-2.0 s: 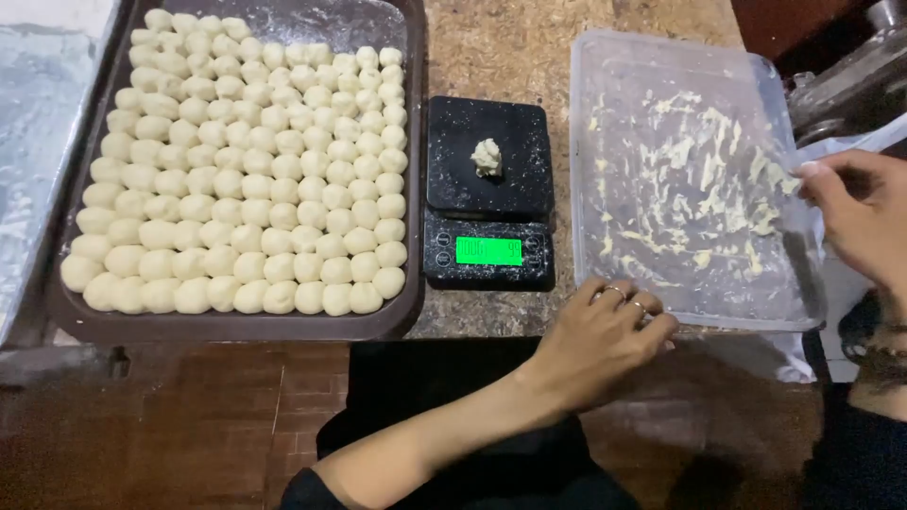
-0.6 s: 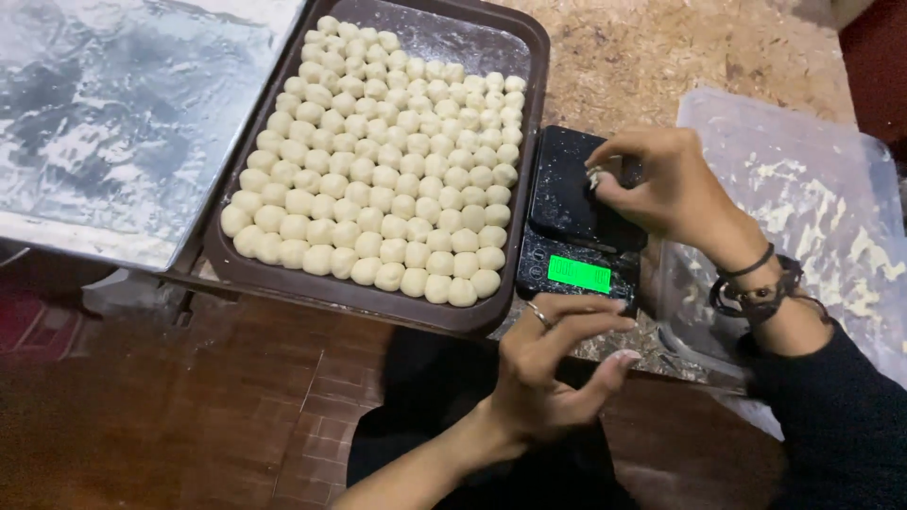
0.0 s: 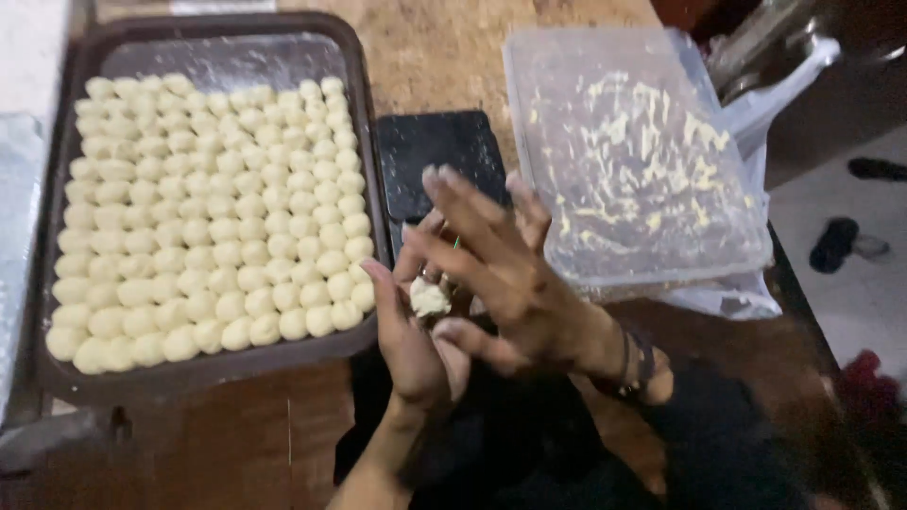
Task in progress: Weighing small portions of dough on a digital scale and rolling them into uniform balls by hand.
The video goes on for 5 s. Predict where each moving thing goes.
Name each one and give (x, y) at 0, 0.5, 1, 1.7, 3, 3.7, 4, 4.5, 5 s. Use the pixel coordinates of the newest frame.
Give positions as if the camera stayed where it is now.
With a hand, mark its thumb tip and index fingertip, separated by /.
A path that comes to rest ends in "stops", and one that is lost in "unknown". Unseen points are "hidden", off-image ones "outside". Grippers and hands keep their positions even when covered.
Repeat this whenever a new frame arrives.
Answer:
small dough ball: (428, 296) hidden hidden hidden (414, 174) (423, 167) (431, 166) stops
left hand: (369, 262)/(445, 214) (314, 293)/(396, 199) (358, 257)/(391, 215) (391, 305)/(406, 272) (157, 453)/(169, 389) (122, 433)/(99, 412) (150, 400)/(123, 390) (381, 405)/(386, 382) (571, 383)/(568, 366)
right hand: (443, 331)/(411, 233) (400, 433)/(334, 316) (375, 480)/(290, 388) (382, 465)/(314, 337) (588, 87)/(611, 92) (424, 174)/(410, 130) (411, 154)/(398, 129) (623, 68)/(634, 74) (520, 164)/(508, 121)

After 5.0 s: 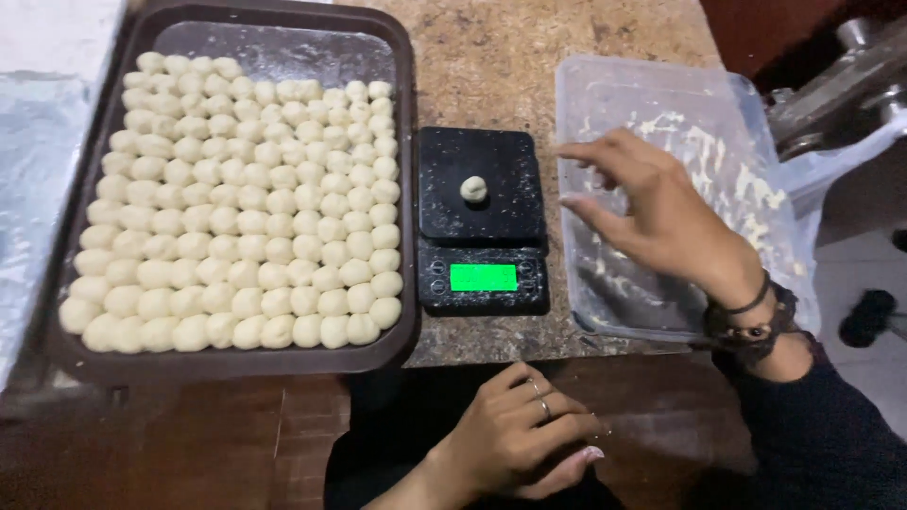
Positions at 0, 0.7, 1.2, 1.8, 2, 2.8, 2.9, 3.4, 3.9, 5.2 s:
small dough ball: (473, 188) (273, 68) (246, 47) (259, 45) stops
lump of dough scraps: hidden hidden hidden hidden hidden hidden hidden (712, 174) (698, 181) (723, 208)
left hand: (600, 450)/(598, 429) (353, 472)/(385, 454) (390, 460)/(407, 450) (617, 362)/(639, 343) (605, 339)/(635, 311) (598, 336)/(615, 320) (616, 336)/(616, 323) (632, 338)/(618, 328) (583, 336)/(611, 322) (679, 331)/(657, 288)
right hand: (570, 202)/(562, 154) (249, 67)/(250, 66) (243, 63)/(192, 18) (757, 152)/(719, 124) (757, 163)/(705, 123) (758, 181)/(713, 166) (759, 191)/(712, 174) (742, 181)/(719, 174) (740, 195)/(701, 180) (724, 204)/(738, 193)

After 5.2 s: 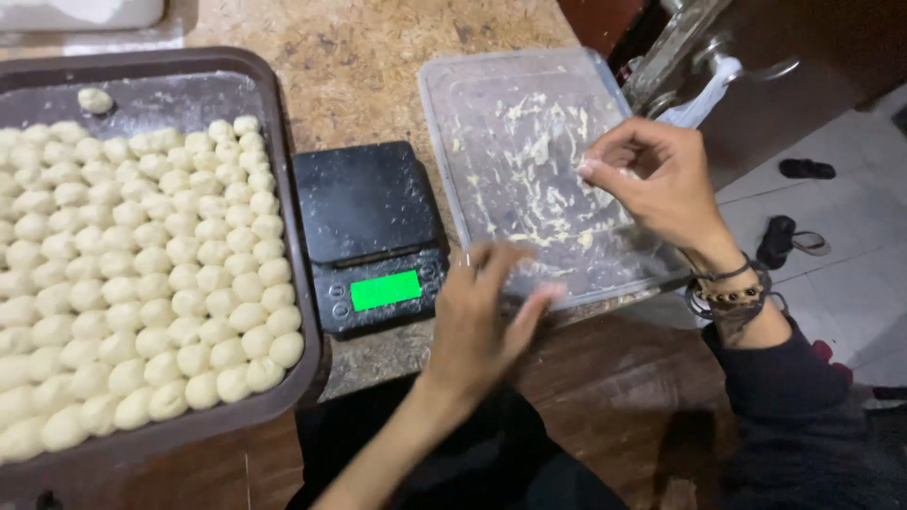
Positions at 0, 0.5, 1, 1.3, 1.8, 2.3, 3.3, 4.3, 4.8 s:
lump of dough scraps: (584, 169) (541, 152) (422, 182) (369, 195) stops
left hand: (560, 291)/(532, 255) (539, 157)/(545, 160) (326, 197)/(355, 169) (473, 229)/(475, 195) (555, 306)/(555, 296) (561, 309)/(556, 297) (323, 205)/(340, 204) (561, 303)/(538, 293) (562, 301)/(540, 300)
right hand: (578, 164)/(586, 152) (563, 196)/(561, 145) (641, 170)/(641, 166) (678, 187)/(653, 165) (662, 198)/(633, 181) (656, 218)/(630, 211) (576, 193)/(565, 178) (659, 148)/(624, 133) (670, 158)/(641, 160)

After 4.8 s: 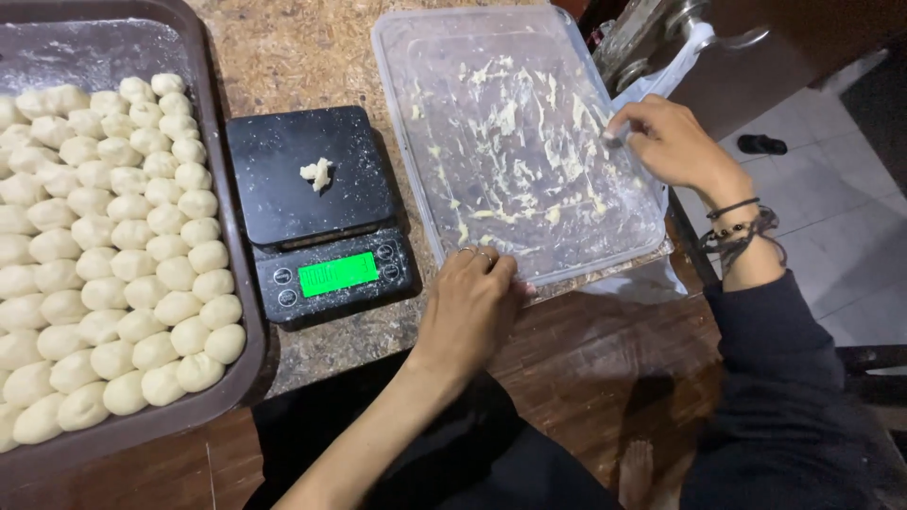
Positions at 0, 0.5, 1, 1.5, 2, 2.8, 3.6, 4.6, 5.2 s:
left hand: (527, 287)/(505, 286) (525, 288)/(502, 283) (528, 286)/(500, 287) (546, 298)/(511, 264) (362, 169)/(370, 160) (487, 287)/(473, 258) (494, 291)/(501, 290) (493, 303)/(500, 286) (499, 296)/(501, 290)
right hand: (637, 136)/(608, 138) (632, 123)/(590, 102) (633, 131)/(609, 124) (622, 111)/(620, 119) (394, 218)/(414, 172) (570, 131)/(541, 104) (571, 138)/(540, 120) (587, 161)/(550, 152) (607, 146)/(580, 136)

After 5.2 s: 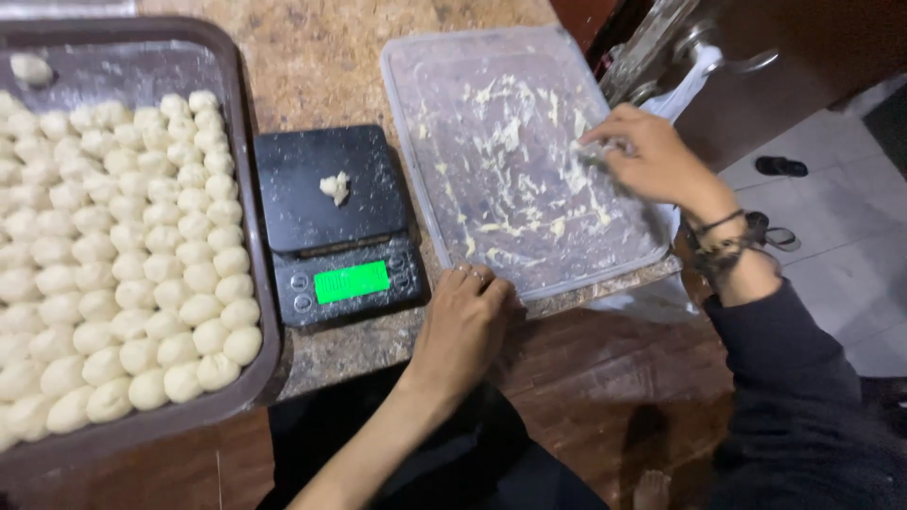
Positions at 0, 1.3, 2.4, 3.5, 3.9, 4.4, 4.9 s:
left hand: (502, 303)/(505, 298) (507, 306)/(503, 296) (377, 212)/(371, 186) (279, 180)/(311, 159) (369, 200)/(363, 155) (471, 316)/(485, 297) (467, 314)/(485, 296)
right hand: (613, 159)/(586, 150) (617, 205)/(593, 195) (508, 203)/(483, 186) (515, 105)/(500, 97) (505, 103)/(497, 115) (501, 103)/(479, 104) (491, 105)/(474, 113)

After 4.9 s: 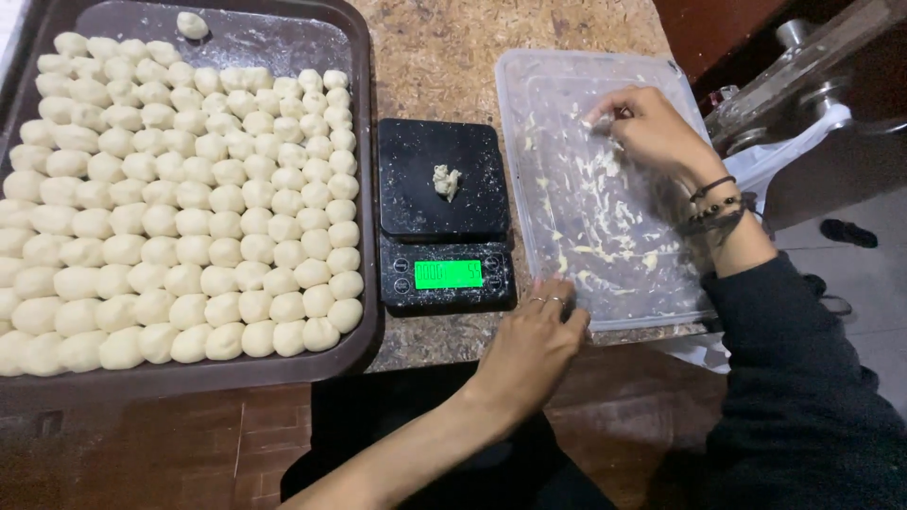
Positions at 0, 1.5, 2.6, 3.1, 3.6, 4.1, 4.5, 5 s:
left hand: (552, 327)/(574, 313) (578, 329)/(574, 323) (577, 329)/(573, 322) (577, 332)/(567, 321) (597, 332)/(580, 306) (501, 184)/(504, 171) (445, 147)/(446, 140) (420, 160)/(427, 178)
right hand: (608, 127)/(590, 132) (643, 196)/(618, 190) (640, 194)/(617, 192) (633, 167)/(599, 157) (644, 181)/(627, 186) (494, 183)/(495, 159) (474, 150)/(459, 141) (615, 151)/(611, 156)

